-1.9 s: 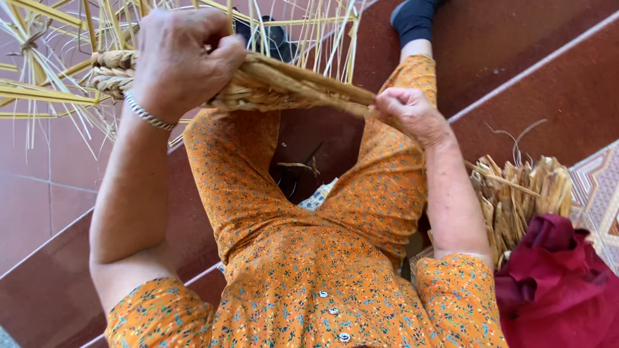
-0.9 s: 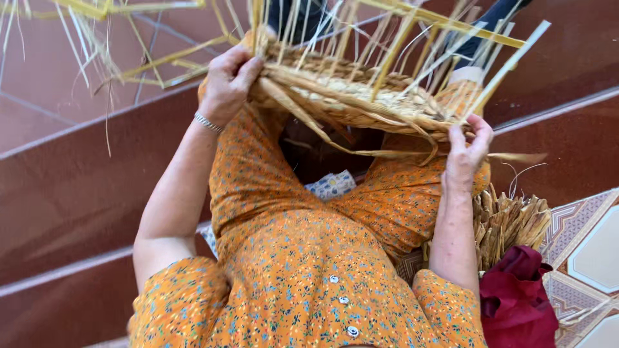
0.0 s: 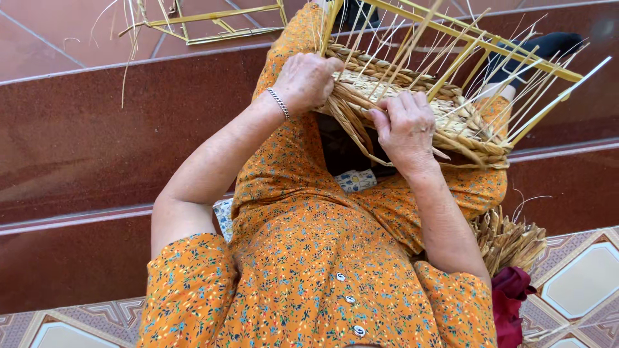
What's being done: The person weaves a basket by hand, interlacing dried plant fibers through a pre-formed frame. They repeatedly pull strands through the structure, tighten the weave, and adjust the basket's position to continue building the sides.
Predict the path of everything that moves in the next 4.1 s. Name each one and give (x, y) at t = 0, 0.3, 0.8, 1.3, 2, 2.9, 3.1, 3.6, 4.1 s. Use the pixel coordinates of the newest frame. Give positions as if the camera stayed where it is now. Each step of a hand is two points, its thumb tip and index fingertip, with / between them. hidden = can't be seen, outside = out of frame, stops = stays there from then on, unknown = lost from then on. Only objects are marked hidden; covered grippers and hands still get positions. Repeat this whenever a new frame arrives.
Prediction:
partly woven basket with stick frame: (426, 102) (430, 104) (405, 100) (418, 90) (416, 102) (412, 85) (408, 84) (413, 95) (412, 98)
left hand: (326, 77)/(338, 69) (337, 102)/(345, 80) (348, 97)/(336, 91) (329, 100)/(330, 94) (355, 81)/(351, 85) (360, 118)/(341, 106) (352, 90)/(357, 72) (341, 97)/(338, 94) (352, 87)/(359, 77)
right hand: (372, 113)/(383, 108) (371, 69)/(375, 72) (382, 83)/(391, 84) (361, 102)/(383, 104) (351, 133)/(360, 127) (378, 103)/(385, 101) (381, 101)/(385, 97) (358, 101)/(379, 107) (447, 178)/(469, 160)

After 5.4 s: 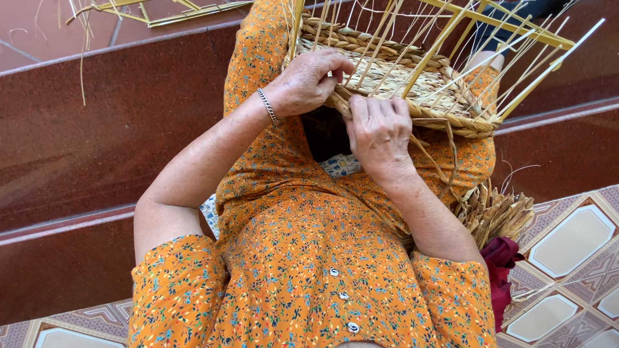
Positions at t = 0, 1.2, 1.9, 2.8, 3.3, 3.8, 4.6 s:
left hand: (333, 77)/(350, 71) (350, 76)/(354, 67) (344, 73)/(344, 35) (350, 95)/(367, 81) (378, 90)/(363, 91) (356, 102)/(352, 93) (370, 75)/(358, 71)
right hand: (354, 114)/(358, 103) (377, 100)/(389, 91) (399, 121)/(407, 123) (404, 100)/(402, 90) (411, 101)/(403, 95) (368, 86)/(386, 89) (368, 118)/(379, 121)

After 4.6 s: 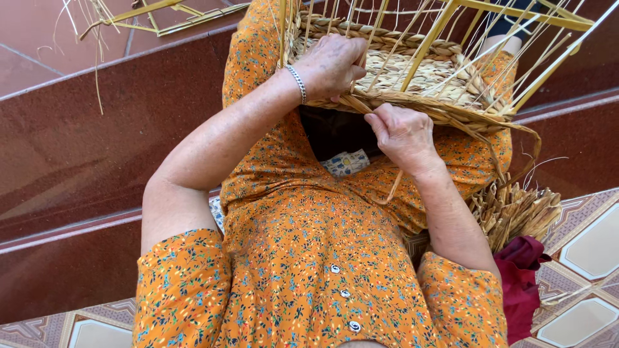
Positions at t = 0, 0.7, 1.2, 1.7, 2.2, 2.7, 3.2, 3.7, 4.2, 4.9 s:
dried plant fiber strand: hidden hidden hidden hidden hidden hidden (559, 210) (557, 212) outside (462, 122)
left hand: (367, 71)/(355, 67) (342, 102)/(342, 93) (359, 72)/(367, 24) (352, 99)/(378, 76) (371, 87)/(376, 74) (351, 81)/(349, 73) (342, 73)/(339, 63) (342, 80)/(339, 70) (349, 94)/(354, 90) (351, 110)/(354, 106)
right hand: (368, 115)/(379, 118) (361, 92)/(382, 97) (367, 129)/(382, 114) (404, 93)/(407, 87) (405, 99)/(410, 98) (387, 110)/(404, 113) (560, 203)/(562, 204) (557, 211)/(559, 211) outside (367, 98)/(378, 99)

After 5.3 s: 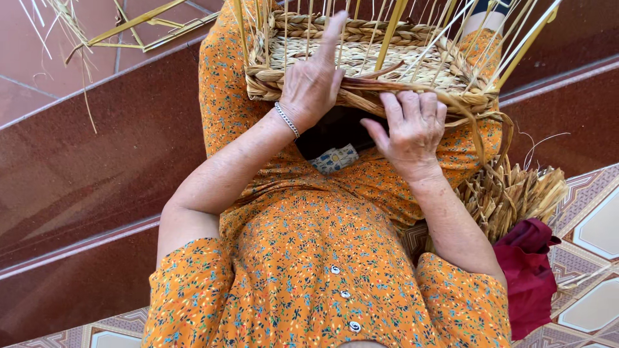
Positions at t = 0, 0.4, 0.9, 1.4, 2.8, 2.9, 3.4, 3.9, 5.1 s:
dried plant fiber strand: (440, 97) (430, 101) (490, 127) (484, 127) (405, 128) (406, 128) (421, 139) (518, 28) (396, 45)
left hand: (333, 67)/(335, 27) (349, 77)/(361, 67) (352, 91)/(358, 84) (355, 88)/(355, 74) (347, 77)/(365, 63) (344, 97)/(363, 75) (360, 106)/(366, 94) (364, 73)/(361, 56) (381, 66)/(370, 66)
right hand: (369, 121)/(388, 100) (382, 132)/(388, 115) (395, 71)/(404, 68) (384, 81)/(390, 70) (402, 135)/(404, 113) (406, 140)/(405, 119) (419, 151)/(426, 137) outside (387, 60)/(392, 44)

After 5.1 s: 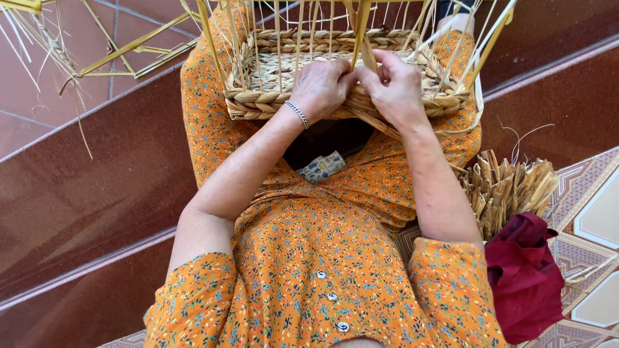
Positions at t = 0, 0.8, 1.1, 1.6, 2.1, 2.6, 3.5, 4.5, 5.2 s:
partly woven basket with stick frame: (346, 68) (348, 70) (347, 70) (347, 68) (333, 72) (340, 70) stops
dried plant fiber strand: (368, 53) (397, 46) (397, 86) (420, 96) (446, 140) (499, 141) (427, 148) (399, 118) (477, 106)
left hand: (357, 74)/(347, 75) (355, 69)/(342, 21) (330, 63)/(330, 40) (228, 65)/(221, 75) (211, 44)/(206, 57) (218, 48)/(207, 53) (350, 110)/(349, 91) (362, 71)/(352, 76) (359, 111)/(354, 93)
right hand: (360, 69)/(364, 53) (418, 99)/(408, 99) (411, 137)/(407, 145) (453, 132)/(436, 142) (521, 171)/(495, 166) (581, 169)/(565, 165) (362, 124)/(362, 120) (394, 90)/(399, 89) (399, 80)/(402, 77)

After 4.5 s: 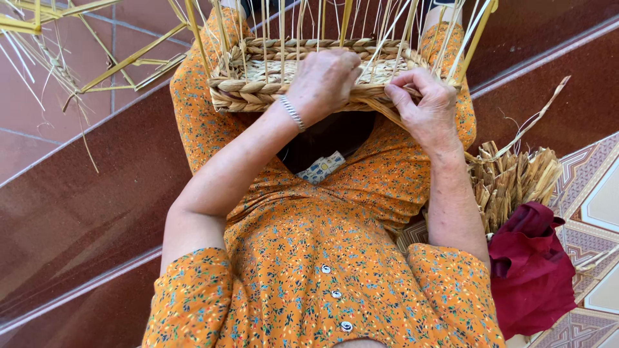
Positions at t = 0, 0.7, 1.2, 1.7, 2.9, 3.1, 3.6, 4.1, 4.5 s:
dried plant fiber strand: (397, 116) (473, 100) (464, 112) (455, 107) (505, 120) (522, 104) (471, 109) (412, 102) (423, 104)
left hand: (357, 71)/(347, 76) (356, 111)/(350, 94) (354, 102)/(352, 92) (345, 117)/(350, 108) (359, 97)/(372, 75) (362, 121)/(367, 96) (358, 98)/(363, 91) (360, 73)/(366, 43) (370, 90)/(385, 72)
right hand: (390, 88)/(395, 86) (394, 78)/(397, 74) (370, 98)/(388, 74) (359, 80)/(382, 81) (413, 97)/(431, 93) (407, 89)/(419, 86) (380, 91)/(402, 84) (394, 115)/(417, 96) (415, 113)/(421, 100)

